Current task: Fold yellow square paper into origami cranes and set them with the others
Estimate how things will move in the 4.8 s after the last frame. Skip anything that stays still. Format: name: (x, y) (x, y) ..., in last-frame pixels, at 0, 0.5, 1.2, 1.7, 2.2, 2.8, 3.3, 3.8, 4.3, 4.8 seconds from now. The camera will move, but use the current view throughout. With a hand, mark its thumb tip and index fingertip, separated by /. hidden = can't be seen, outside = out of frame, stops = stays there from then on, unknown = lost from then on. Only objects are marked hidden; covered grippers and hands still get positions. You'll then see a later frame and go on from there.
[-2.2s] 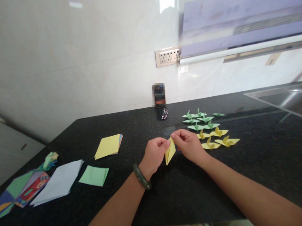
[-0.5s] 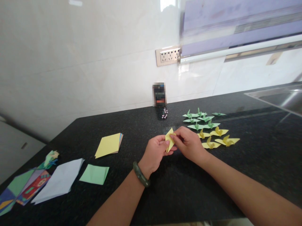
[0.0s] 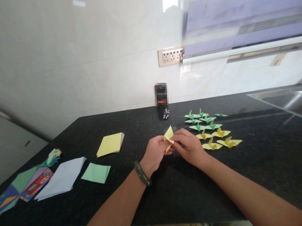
partly folded yellow origami paper: (169, 137) (168, 136) (172, 136) (170, 137) (171, 140) (172, 142) (171, 143) (172, 145) (172, 144) (174, 147)
left hand: (174, 140)/(173, 143) (172, 140)/(174, 140) (176, 143)/(176, 141) (175, 141)/(174, 144) (172, 139)/(173, 140) (172, 140)/(175, 143) (175, 141)/(177, 144) (174, 141)/(177, 147) (174, 142)/(175, 147) (176, 145)/(178, 152)
right hand: (173, 141)/(169, 141) (173, 142)/(167, 143) (174, 134)/(177, 140) (172, 136)/(177, 142) (171, 136)/(178, 141) (172, 136)/(178, 141) (172, 136)/(173, 139) (172, 136)/(173, 133) (171, 138)/(175, 141) (174, 134)/(180, 146)

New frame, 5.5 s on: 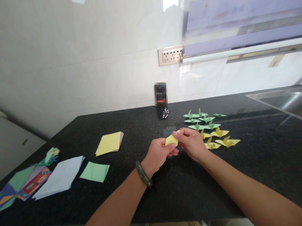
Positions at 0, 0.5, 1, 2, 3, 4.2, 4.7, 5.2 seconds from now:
partly folded yellow origami paper: (172, 140) (171, 139) (170, 135) (168, 139) (169, 141) (173, 142) (174, 136) (169, 130)
left hand: (177, 144)/(177, 147) (177, 141)/(176, 143) (171, 137)/(171, 138) (169, 137)/(170, 137) (178, 145)/(177, 144) (177, 142)/(176, 147) (172, 141)/(172, 148) (162, 130)/(166, 135)
right hand: (173, 132)/(181, 140) (173, 132)/(179, 141) (170, 136)/(177, 143) (170, 137)/(173, 140) (171, 138)/(176, 143) (172, 135)/(175, 142) (175, 129)/(182, 138) (175, 130)/(178, 136)

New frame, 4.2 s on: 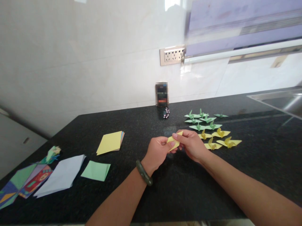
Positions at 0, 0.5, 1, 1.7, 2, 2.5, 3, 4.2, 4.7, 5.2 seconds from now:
partly folded yellow origami paper: (174, 142) (175, 136) (170, 130) (168, 136) (167, 137) (168, 138) (168, 138) (167, 137) (168, 138) (168, 135)
left hand: (178, 142)/(178, 147) (173, 141)/(173, 147) (163, 130)/(167, 134) (168, 132)/(171, 135) (172, 137)/(172, 135) (173, 138)/(173, 136) (173, 137)/(174, 138) (171, 135)/(173, 137) (169, 134)/(168, 136) (166, 132)/(168, 135)
right hand: (173, 135)/(177, 142) (176, 129)/(183, 138) (177, 130)/(179, 136) (173, 136)/(173, 133) (174, 136)/(174, 137) (175, 137)/(174, 139) (174, 138)/(171, 139) (170, 137)/(172, 139) (172, 138)/(172, 143) (173, 135)/(172, 140)

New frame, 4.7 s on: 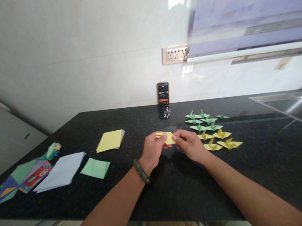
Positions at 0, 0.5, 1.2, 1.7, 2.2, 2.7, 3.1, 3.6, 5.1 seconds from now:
partly folded yellow origami paper: (168, 137) (168, 134) (169, 135) (169, 139) (168, 138) (169, 140) (166, 138) (166, 136) (165, 131)
left hand: (169, 133)/(169, 135) (166, 131)/(168, 135) (160, 127)/(168, 131) (172, 138)/(170, 139) (171, 137)/(171, 139) (171, 138)/(172, 141) (171, 135)/(171, 139) (172, 136)/(170, 137) (170, 133)/(172, 135)
right hand: (172, 137)/(173, 143) (174, 134)/(172, 139) (174, 134)/(175, 137) (173, 137)/(172, 137) (176, 139)/(169, 139) (176, 141)/(171, 142) (175, 142)/(167, 142) (172, 137)/(173, 141) (177, 138)/(169, 136)

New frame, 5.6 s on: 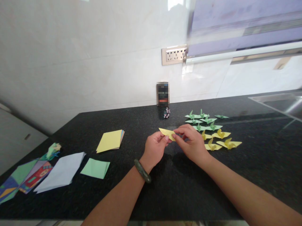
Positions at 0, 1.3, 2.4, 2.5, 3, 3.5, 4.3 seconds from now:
left hand: (170, 136)/(172, 136) (171, 136)/(175, 139) (171, 135)/(170, 136) (172, 137)/(170, 136) (166, 131)/(166, 142) (169, 134)/(168, 139) (167, 132)/(167, 129)
right hand: (175, 134)/(173, 133) (174, 138)/(171, 141) (171, 137)/(172, 142) (171, 138)/(173, 143) (169, 140)/(171, 146) (169, 139)/(172, 146) (176, 137)/(171, 135)

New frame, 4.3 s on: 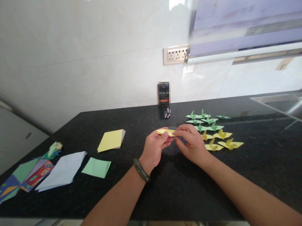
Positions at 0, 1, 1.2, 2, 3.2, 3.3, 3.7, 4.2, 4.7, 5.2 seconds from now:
left hand: (169, 132)/(168, 129) (171, 134)/(171, 132) (169, 134)/(169, 131) (174, 138)/(170, 132) (172, 136)/(170, 138) (171, 136)/(170, 139) (171, 137)/(169, 141) (170, 135)/(171, 137) (173, 136)/(174, 135) (173, 136)/(173, 134)
right hand: (177, 137)/(172, 135) (174, 136)/(173, 139) (175, 136)/(173, 136) (175, 137)/(174, 139) (172, 136)/(172, 139) (172, 136)/(172, 139) (171, 138)/(172, 142) (171, 137)/(173, 141) (173, 135)/(175, 133) (173, 136)/(174, 136)

